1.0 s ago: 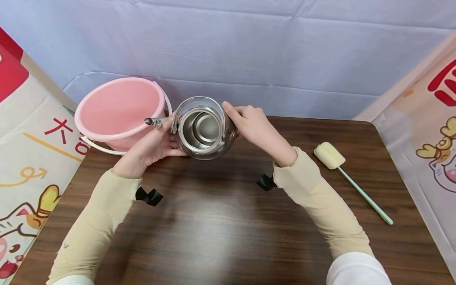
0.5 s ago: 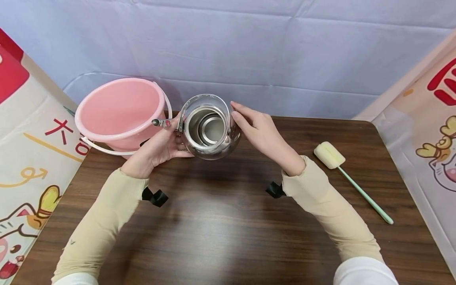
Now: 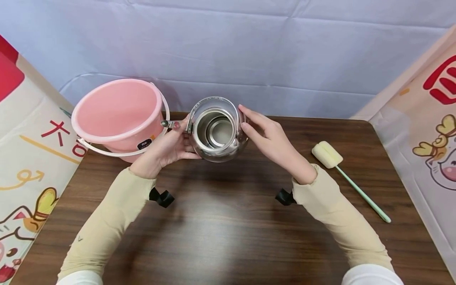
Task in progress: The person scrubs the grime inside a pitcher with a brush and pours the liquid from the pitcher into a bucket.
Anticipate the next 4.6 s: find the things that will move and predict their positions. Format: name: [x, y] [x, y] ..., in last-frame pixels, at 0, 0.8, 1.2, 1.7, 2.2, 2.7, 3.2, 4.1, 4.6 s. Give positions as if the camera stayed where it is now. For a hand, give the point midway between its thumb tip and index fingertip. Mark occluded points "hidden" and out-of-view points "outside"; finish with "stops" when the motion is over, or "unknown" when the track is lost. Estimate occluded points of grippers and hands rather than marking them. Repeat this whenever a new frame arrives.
stainless steel pitcher: [217, 131] [232, 139] [241, 142] [246, 144] [248, 150] [248, 154] [249, 156] [248, 163] [249, 164]
left hand: [202, 119] [218, 131] [225, 133] [232, 138] [234, 146] [235, 147] [235, 146] [235, 157] [236, 159]
right hand: [245, 116] [255, 139] [264, 141] [269, 143] [271, 149] [270, 153] [271, 155] [268, 159] [268, 160]

